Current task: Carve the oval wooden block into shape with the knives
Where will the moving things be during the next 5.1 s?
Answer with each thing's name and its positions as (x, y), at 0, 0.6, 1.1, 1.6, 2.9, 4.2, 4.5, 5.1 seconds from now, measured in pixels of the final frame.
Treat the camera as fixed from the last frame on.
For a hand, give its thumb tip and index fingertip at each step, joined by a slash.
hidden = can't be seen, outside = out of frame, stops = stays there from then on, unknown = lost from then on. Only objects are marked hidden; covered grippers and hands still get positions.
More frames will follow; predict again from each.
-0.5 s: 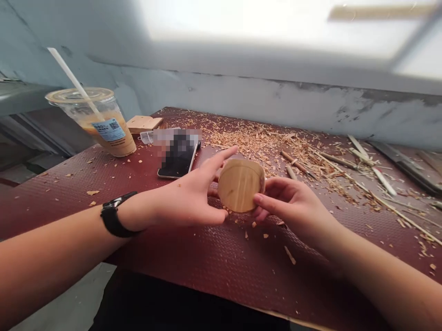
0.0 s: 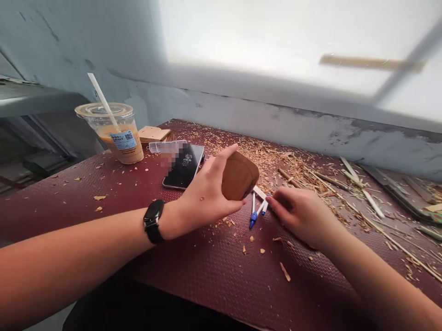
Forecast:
oval wooden block: (240, 177) (223, 167) (231, 181) (235, 192) (232, 194) hidden (230, 188) (223, 192)
yellow-handled knife: (266, 199) (281, 199) (273, 188) (260, 212) (248, 209) (241, 200) (240, 202) (246, 185)
left hand: (246, 201)/(238, 146) (236, 186)/(218, 144) (243, 200)/(229, 167) (246, 225)/(245, 177) (248, 217)/(231, 193) unknown
right hand: (266, 202)/(273, 209) (271, 194)/(283, 204) (272, 202)/(269, 191) (251, 215)/(262, 221) (250, 212)/(256, 216) (242, 211)/(248, 215) (238, 211)/(243, 212) (237, 195)/(238, 198)

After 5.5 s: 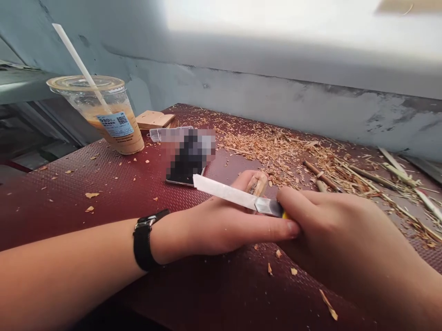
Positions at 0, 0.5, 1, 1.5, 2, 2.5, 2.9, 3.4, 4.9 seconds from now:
yellow-handled knife: (272, 208) (275, 219) (275, 211) (266, 205) (274, 217) (271, 206) (267, 203) (270, 205) (270, 195)
left hand: (295, 232)/(278, 185) (307, 235)/(272, 191) (303, 223)/(263, 203) (289, 221)/(277, 186) (299, 231)/(274, 189) (296, 219)/(269, 196) (288, 215)/(275, 185) (290, 220)/(263, 187) (293, 209)/(261, 196)
right hand: (284, 220)/(294, 228) (290, 225)/(297, 229) (300, 211)/(297, 220) (279, 210)/(285, 217) (296, 215)/(299, 226) (292, 208)/(295, 221) (274, 208)/(284, 218) (284, 207)/(293, 218) (279, 202)/(291, 211)

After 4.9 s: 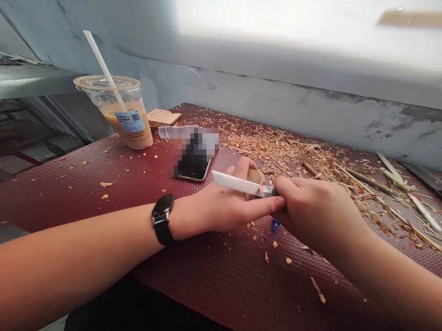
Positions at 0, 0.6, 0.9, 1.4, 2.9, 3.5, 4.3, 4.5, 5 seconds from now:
left hand: (289, 201)/(261, 190) (288, 196)/(255, 189) (288, 211)/(263, 194) (292, 200)/(265, 182) (290, 201)/(267, 191) (292, 210)/(272, 185) (291, 207)/(268, 186) (287, 198)/(262, 189) (288, 204)/(267, 185)
right hand: (277, 197)/(289, 205) (287, 199)/(292, 208) (278, 199)/(291, 207) (284, 196)/(293, 206) (288, 194)/(293, 203) (288, 195)/(286, 201) (290, 195)/(291, 202) (288, 191)/(293, 200) (288, 189)/(290, 198)

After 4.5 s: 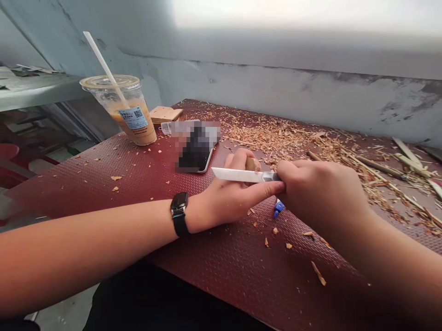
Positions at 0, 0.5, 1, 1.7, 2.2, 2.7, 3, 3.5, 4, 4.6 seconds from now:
oval wooden block: (253, 168) (256, 171) (250, 177) (252, 172) (248, 174) (260, 173) (260, 170) stops
left hand: (284, 183)/(259, 176) (285, 189)/(265, 172) (283, 176)/(261, 175) (288, 186)/(258, 176) (284, 186)/(266, 167) (294, 194)/(278, 177) (289, 187)/(276, 177) (283, 186)/(276, 178) (279, 183)/(275, 175) (286, 185)/(268, 186)
right hand: (288, 178)/(293, 187) (287, 175)/(290, 185) (277, 179)/(290, 187) (287, 183)/(289, 189) (274, 182)/(285, 185) (284, 186)/(287, 188) (285, 178)/(283, 183) (277, 181)/(285, 183) (279, 176)/(282, 181) (286, 177)/(286, 183)

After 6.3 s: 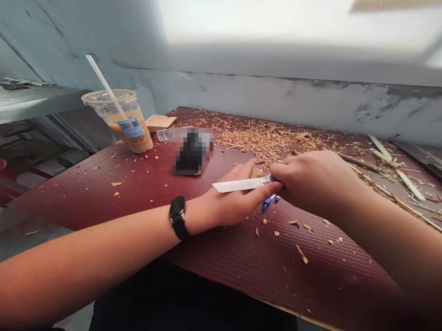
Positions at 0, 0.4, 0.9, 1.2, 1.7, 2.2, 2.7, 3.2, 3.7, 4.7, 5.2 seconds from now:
oval wooden block: (256, 173) (252, 178) (249, 178) (256, 175) (253, 171) (247, 173) (252, 174) (247, 174) (242, 169) (238, 161) (242, 167)
yellow-handled knife: (267, 179) (267, 171) (269, 178) (269, 181) (266, 178) (268, 171) (263, 183) (260, 185) (261, 168) (259, 173) (258, 177)
left hand: (282, 184)/(263, 190) (271, 175)/(267, 186) (275, 185)/(268, 172) (279, 187)/(274, 177) (269, 184)/(267, 181) (264, 170)/(253, 175) (278, 193)/(262, 174) (273, 192)/(256, 175) (273, 173)/(263, 182) (264, 174)/(245, 172) (275, 181)/(246, 180)
right hand: (284, 180)/(286, 187) (271, 175)/(283, 183) (275, 179)/(282, 183) (281, 180)/(287, 185) (280, 177)/(284, 184) (271, 175)/(282, 184) (274, 188)/(277, 192) (277, 184)/(277, 191) (277, 169)/(278, 178) (251, 182)/(263, 185) (266, 180)/(275, 185)

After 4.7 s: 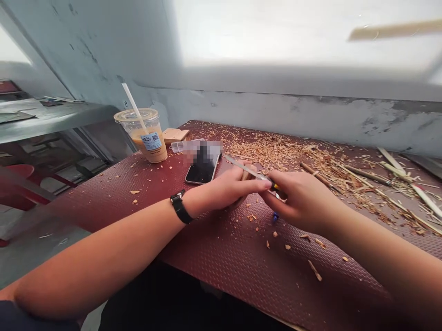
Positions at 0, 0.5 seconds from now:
left hand: (275, 186)/(256, 183) (286, 193)/(257, 191)
right hand: (262, 192)/(273, 196) (275, 191)/(285, 196)

